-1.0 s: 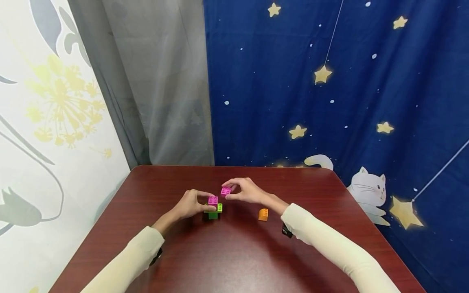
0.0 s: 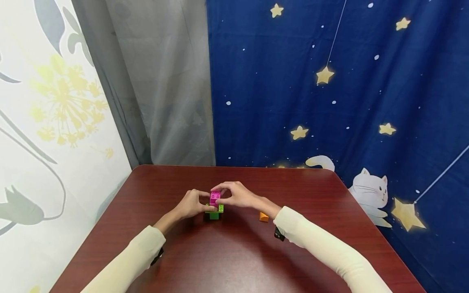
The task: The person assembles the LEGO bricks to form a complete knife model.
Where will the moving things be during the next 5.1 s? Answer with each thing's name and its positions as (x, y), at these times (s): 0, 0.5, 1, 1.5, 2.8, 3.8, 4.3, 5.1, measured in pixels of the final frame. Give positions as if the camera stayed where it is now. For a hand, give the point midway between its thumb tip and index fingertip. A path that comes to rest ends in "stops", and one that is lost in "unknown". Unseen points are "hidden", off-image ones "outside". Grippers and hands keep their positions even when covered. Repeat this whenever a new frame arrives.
right hand: (209, 198) (208, 199) (207, 199) (207, 200) (209, 198) (237, 196) (247, 200) (258, 209)

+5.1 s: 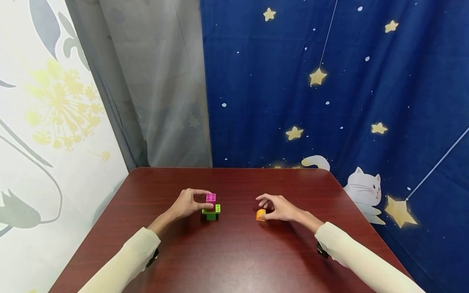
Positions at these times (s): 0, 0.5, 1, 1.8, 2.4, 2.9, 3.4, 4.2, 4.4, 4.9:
orange curved LEGO brick: (261, 215) (259, 215) (257, 215) (255, 215) (255, 212) (248, 202) (236, 192) (218, 188) (214, 190) (210, 192)
right hand: (254, 209) (255, 211) (253, 211) (250, 211) (248, 212) (241, 203) (230, 194) (211, 191) (207, 192) (203, 194)

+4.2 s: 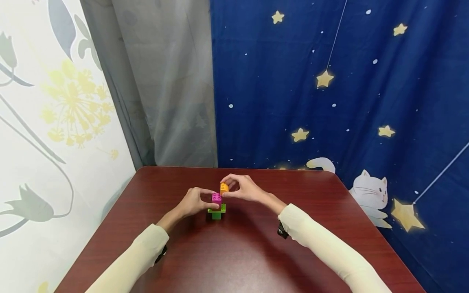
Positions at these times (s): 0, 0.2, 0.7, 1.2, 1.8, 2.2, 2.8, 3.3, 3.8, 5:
pink square LEGO brick: (217, 198) (216, 198) (217, 199) (217, 200) (216, 200) (217, 200) (215, 202) (215, 203) (223, 197) (243, 191)
orange curved LEGO brick: (224, 188) (221, 190) (217, 192) (217, 192) (216, 194) (216, 193) (215, 194) (215, 194) (223, 188) (243, 184)
green and pink LEGO knife handle assembly: (216, 211) (216, 211) (216, 211) (217, 211) (217, 212) (217, 211) (216, 213) (216, 213) (223, 211) (243, 206)
left hand: (214, 201) (213, 201) (213, 201) (213, 202) (213, 202) (213, 202) (211, 205) (210, 207) (216, 203) (235, 199)
right hand: (217, 190) (214, 192) (209, 194) (211, 195) (210, 196) (210, 195) (212, 196) (215, 204) (223, 198) (241, 195)

